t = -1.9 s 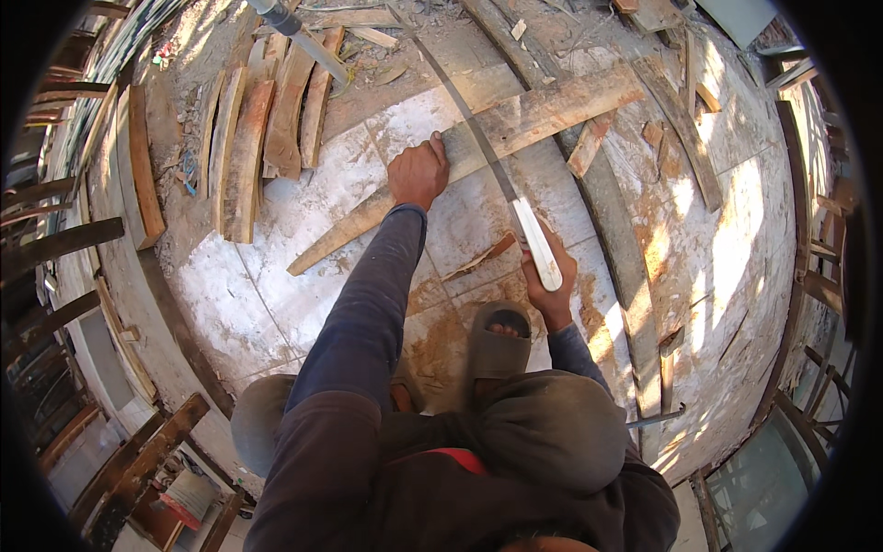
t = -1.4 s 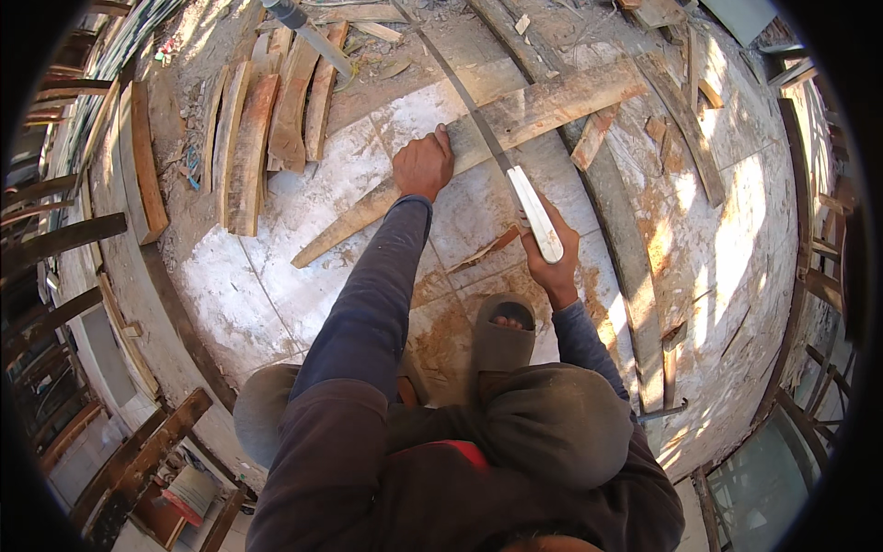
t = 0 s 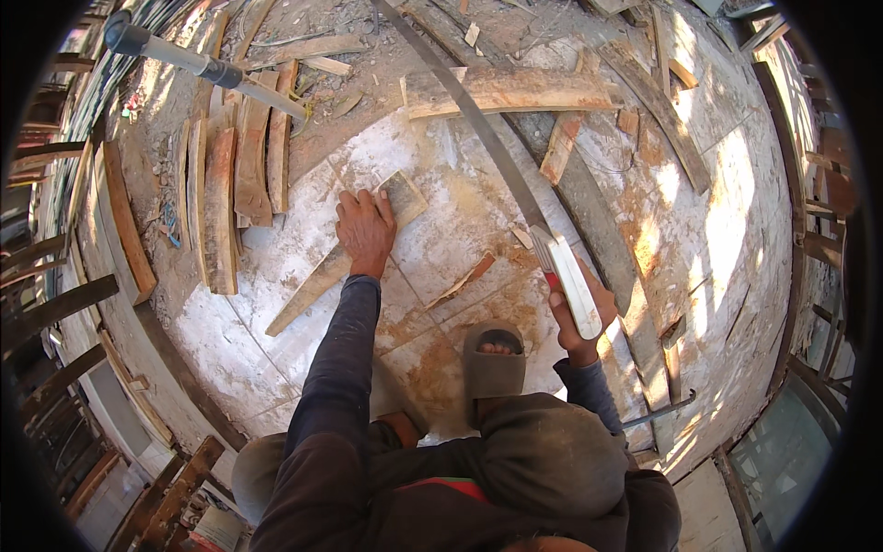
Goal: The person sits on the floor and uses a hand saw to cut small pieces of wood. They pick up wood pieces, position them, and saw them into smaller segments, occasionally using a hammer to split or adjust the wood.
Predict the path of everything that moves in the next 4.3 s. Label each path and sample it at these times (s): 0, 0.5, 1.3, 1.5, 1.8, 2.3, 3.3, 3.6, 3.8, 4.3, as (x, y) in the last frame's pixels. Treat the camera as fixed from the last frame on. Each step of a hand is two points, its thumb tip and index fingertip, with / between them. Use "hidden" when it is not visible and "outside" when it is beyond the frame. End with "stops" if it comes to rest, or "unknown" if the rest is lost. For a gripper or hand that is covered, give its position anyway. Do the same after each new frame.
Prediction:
hand saw with stars-and-stripes handle: (521, 193) (670, 224) (624, 215) (623, 217) (624, 227) (621, 236) stops
tapered wood piece: (345, 255) (337, 246) (323, 230) stops
wide plank with reddish stains: (510, 91) (541, 96) (327, 212) (325, 211) (363, 231) (483, 192) (392, 236) (394, 240) (401, 255) (417, 259)
left hand: (385, 198)/(369, 201) (482, 127)/(480, 62) (315, 223)/(323, 184) (330, 223)/(331, 178) (352, 219)/(355, 184) (457, 193)/(447, 160) (415, 234)/(398, 205) (395, 224)/(393, 219) (398, 230)/(398, 234) (404, 252)/(396, 252)
right hand: (555, 293)/(572, 254) (632, 330)/(660, 305) (583, 295)/(605, 256) (578, 296)/(606, 255) (577, 303)/(599, 262) (454, 339)/(455, 305) (462, 340)/(459, 329) stops

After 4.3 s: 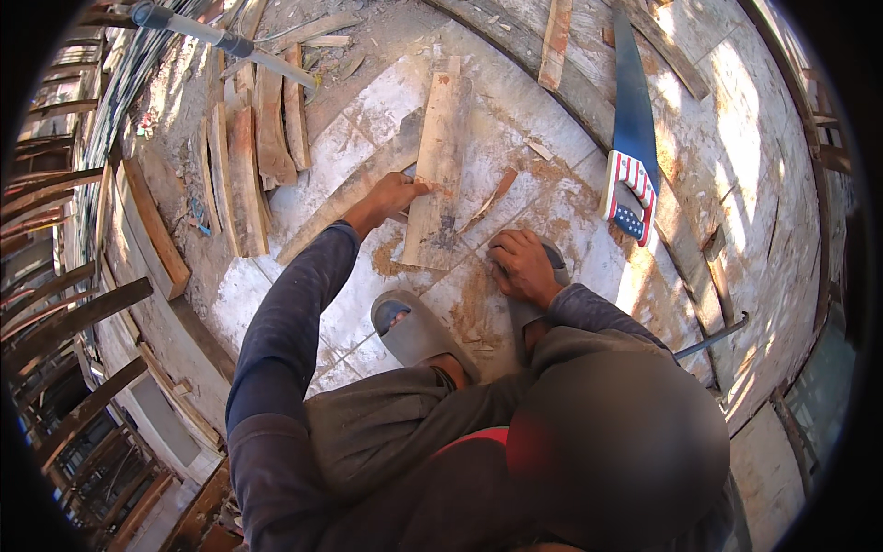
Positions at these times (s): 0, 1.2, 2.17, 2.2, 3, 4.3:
wide plank with reddish stains: (437, 168) (438, 169) (442, 169) (440, 169) (409, 173) (279, 178)
left hand: (429, 187)/(422, 193) (444, 195)/(408, 180) (449, 198)/(418, 181) (448, 197)/(419, 179) (372, 180)/(375, 174) (189, 238)/(175, 238)

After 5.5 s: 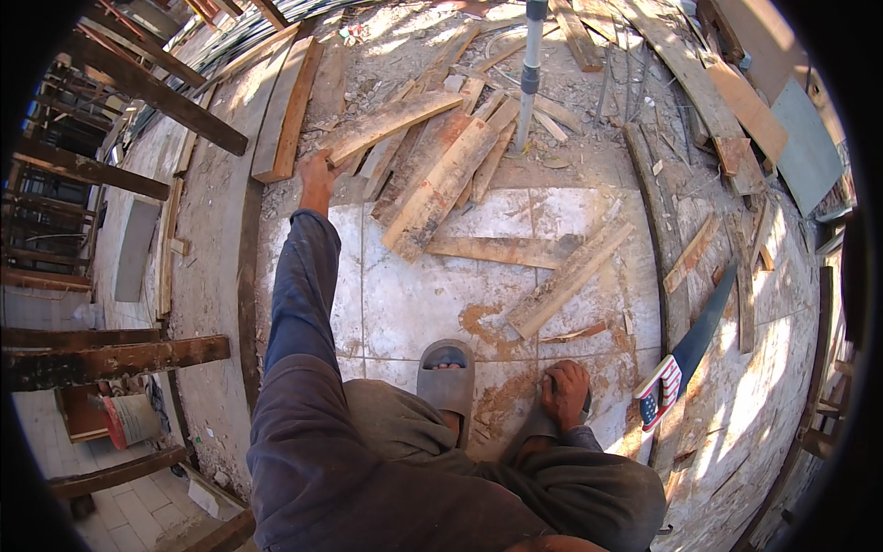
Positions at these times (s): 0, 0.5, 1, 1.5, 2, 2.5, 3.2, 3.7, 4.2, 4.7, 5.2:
wide plank with reddish stains: (441, 186) (441, 186) (441, 186) (441, 186) (441, 186) (441, 186) (472, 193) (483, 212) (430, 179) (444, 162) (453, 159)
light brown plank: (390, 124) (422, 141) (423, 139) (410, 130) (441, 120) (449, 122) (449, 167) (472, 179) (419, 156) (431, 147) (433, 145)
left hand: (328, 148)/(326, 147) (384, 195)/(378, 192) (399, 189)/(380, 160) (387, 151)/(387, 160) (376, 120)/(371, 130) (421, 162)/(400, 133) (417, 250)/(411, 217) (440, 234)/(422, 200) (391, 193)/(390, 182) (407, 181)/(408, 149) (418, 207)/(422, 156)

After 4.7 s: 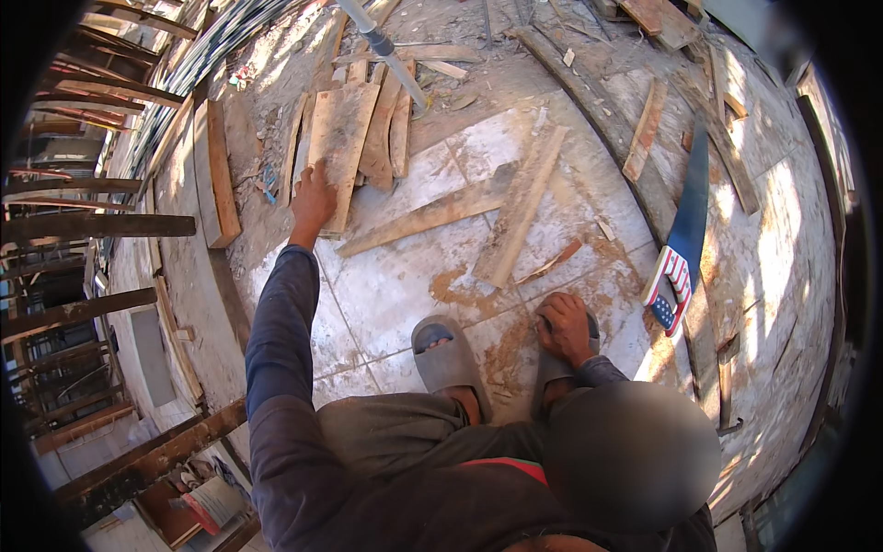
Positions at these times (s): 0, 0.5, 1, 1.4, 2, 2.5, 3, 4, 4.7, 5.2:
tapered wood piece: (428, 215) (428, 215) (428, 215) (428, 215) (428, 215) (428, 215) (428, 215) (428, 215) (428, 215) (448, 210)
pale sawn plank: (523, 206) (523, 206) (523, 206) (525, 200) (422, 176) (330, 132) (340, 134) (336, 142) stops
light brown plank: (338, 148) (337, 145) (339, 140) (340, 183) stops
narrow reddish wood strip: (644, 128) (644, 128) (644, 128) (644, 128) (644, 128) (644, 128) (644, 128) (581, 218) (470, 228) (476, 226)
left hand: (334, 188)/(321, 159) (353, 206)/(334, 159) (358, 198)/(345, 161) (516, 279)/(516, 218) (396, 259)/(390, 205) (341, 189)/(332, 157) (332, 189)/(330, 156) (513, 234)/(506, 215) (422, 260)/(420, 227) (448, 256)/(429, 207)
right hand: (541, 323)/(542, 315) (543, 323)/(542, 314) (541, 322)/(541, 314) (542, 323)/(541, 313) (539, 323)/(542, 316) (538, 323)/(540, 313) (609, 216)/(607, 211) (532, 285)/(532, 295) (521, 344)/(525, 332) (523, 341)/(527, 332)

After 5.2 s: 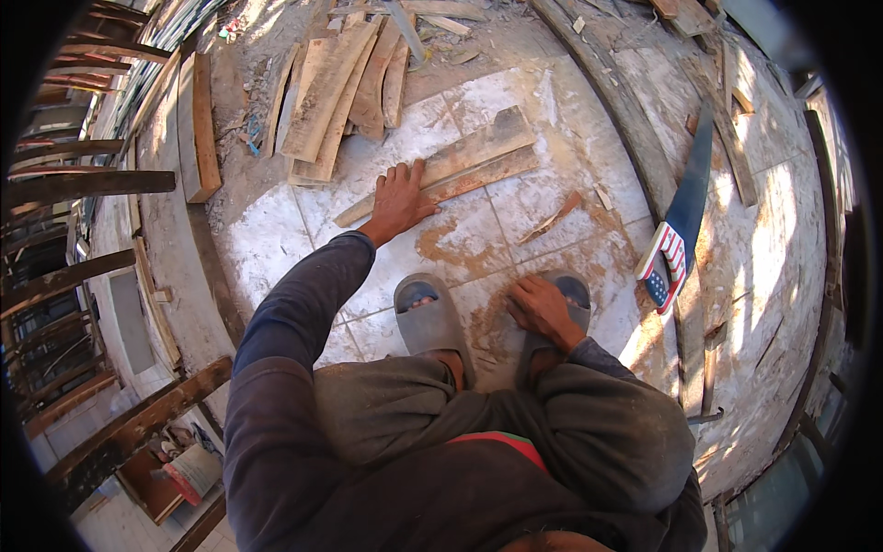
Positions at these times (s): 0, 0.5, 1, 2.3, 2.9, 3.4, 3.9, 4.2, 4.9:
tapered wood piece: (441, 163) (441, 168) (443, 167) (444, 168) (447, 168) (453, 163) (449, 139) (494, 153) (668, 124)
left hand: (437, 213)/(420, 160) (386, 227)/(398, 172) (384, 232)/(397, 184) (384, 212)/(366, 203) (388, 219)/(373, 199) (377, 221)/(366, 201) (382, 196)/(380, 179) (417, 197)/(427, 200) (624, 81)/(617, 35)
right hand: (511, 306)/(516, 297) (510, 301)/(516, 297) (508, 301)/(516, 296) (510, 300)/(516, 295) (510, 301)/(516, 295) (499, 299)/(505, 295) (520, 301)/(528, 294) (596, 239)/(600, 225) (593, 138)/(599, 118)

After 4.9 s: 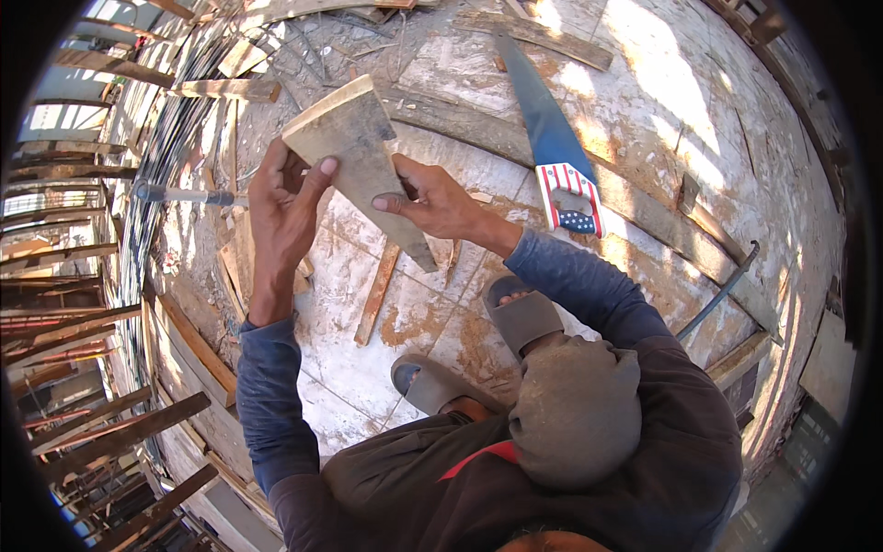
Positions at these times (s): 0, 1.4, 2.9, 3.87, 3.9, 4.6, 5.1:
tapered wood piece: (362, 166) (268, 142) (263, 168) (263, 195) (259, 192) (269, 243) (388, 261)
hatchet with wooden handle: hidden (638, 109) (372, 141) (430, 170) (429, 166) (493, 258) (664, 210)
left hand: (331, 164)/(314, 129) (220, 126)/(210, 126) (225, 154)/(213, 142) (213, 191)/(201, 180) (211, 192)/(202, 180) (203, 263)/(207, 262) (331, 328)/(339, 326)
right hand: (370, 203)/(374, 178) (611, 69)/(612, 72) (318, 141)/(327, 112) (416, 184)/(407, 154) (422, 182)/(412, 151) (484, 267)/(470, 247) (653, 223)/(675, 208)

